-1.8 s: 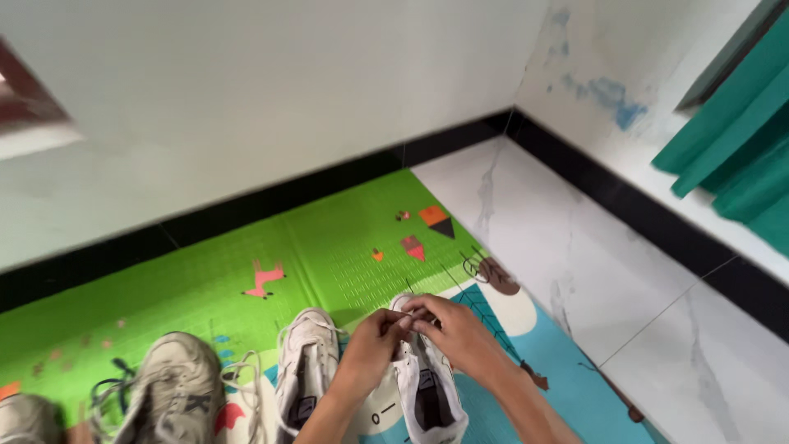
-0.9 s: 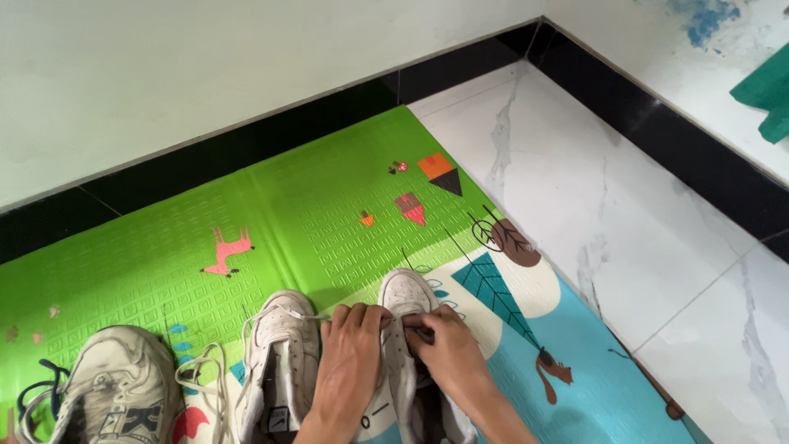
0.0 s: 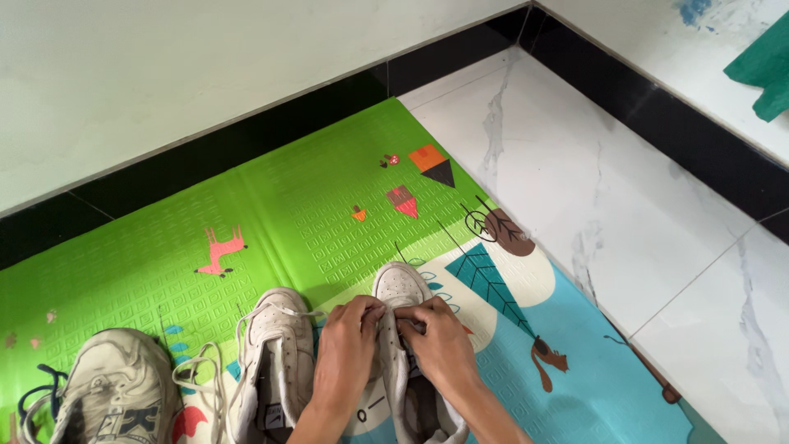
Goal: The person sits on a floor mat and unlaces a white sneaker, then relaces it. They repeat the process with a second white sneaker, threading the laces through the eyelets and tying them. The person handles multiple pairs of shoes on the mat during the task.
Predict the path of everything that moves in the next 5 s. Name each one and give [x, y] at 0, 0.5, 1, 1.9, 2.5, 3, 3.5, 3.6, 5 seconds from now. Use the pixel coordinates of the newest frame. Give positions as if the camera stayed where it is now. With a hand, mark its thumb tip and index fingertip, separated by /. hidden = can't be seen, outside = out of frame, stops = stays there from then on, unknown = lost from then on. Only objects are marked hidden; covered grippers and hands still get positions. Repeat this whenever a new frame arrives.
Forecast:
white shoelace: [374, 313] [383, 314] [383, 314] [386, 312] [373, 321] [385, 313] [387, 315] [388, 313] [410, 306]
left hand: [374, 315]/[374, 305] [377, 316]/[377, 305] [380, 313]/[376, 310] [383, 315]/[377, 308] [378, 319]/[379, 310] [382, 318]/[379, 304] [403, 327]/[384, 297] [397, 325]/[381, 299] [409, 311]/[407, 307]
right hand: [401, 327]/[398, 317] [400, 325]/[400, 318] [399, 324]/[398, 316] [398, 324]/[398, 318] [398, 325]/[396, 315] [399, 325]/[401, 314] [405, 325]/[408, 317] [414, 317]/[418, 312] [425, 305]/[429, 306]

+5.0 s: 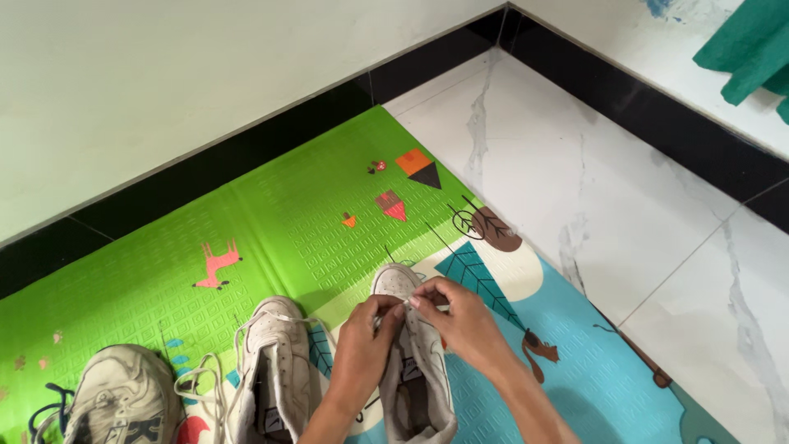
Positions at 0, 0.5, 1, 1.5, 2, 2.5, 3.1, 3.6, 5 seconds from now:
white shoelace: [401, 305] [386, 313] [405, 306] [413, 304] [410, 301] [415, 300] [423, 297] [424, 298] [418, 308]
right hand: [415, 303]/[420, 303] [404, 320]/[426, 302] [417, 318]/[416, 306] [426, 313]/[419, 302] [429, 316]/[420, 304] [431, 313]/[422, 300] [441, 308]/[430, 300] [442, 309]/[430, 299] [420, 326]/[418, 300]

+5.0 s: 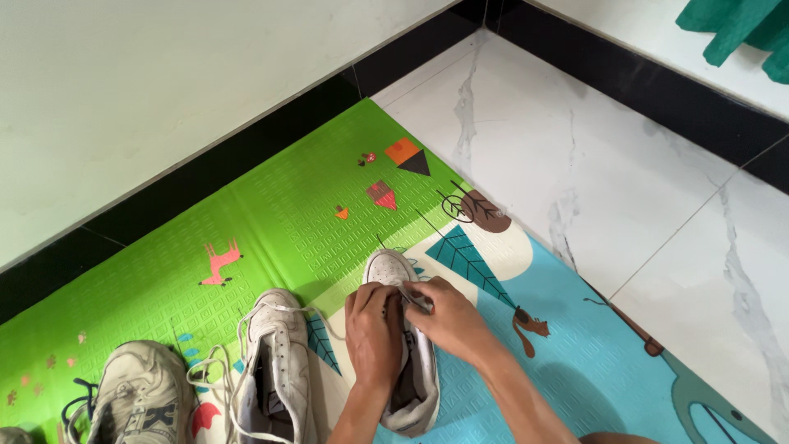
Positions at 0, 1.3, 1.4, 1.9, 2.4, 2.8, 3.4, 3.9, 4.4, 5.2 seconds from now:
white shoelace: [406, 292] [397, 287] [395, 286] [387, 295] [407, 278] [407, 278] [426, 264] [440, 263] [452, 275] [393, 308]
left hand: [395, 301]/[396, 290] [391, 304]/[381, 295] [390, 302]/[380, 296] [390, 301]/[384, 292] [407, 293]/[398, 283] [393, 303]/[388, 281] [391, 302]/[394, 281] [382, 293]/[373, 274] [350, 307]/[343, 308] [245, 204]/[224, 189]
right hand: [409, 310]/[408, 285] [407, 291]/[404, 285] [407, 291]/[402, 286] [408, 288]/[407, 280] [413, 281]/[408, 277] [412, 278]/[413, 278] [482, 229]/[476, 230] [529, 210]/[521, 213] [542, 207]/[530, 210] [469, 233]/[459, 228]

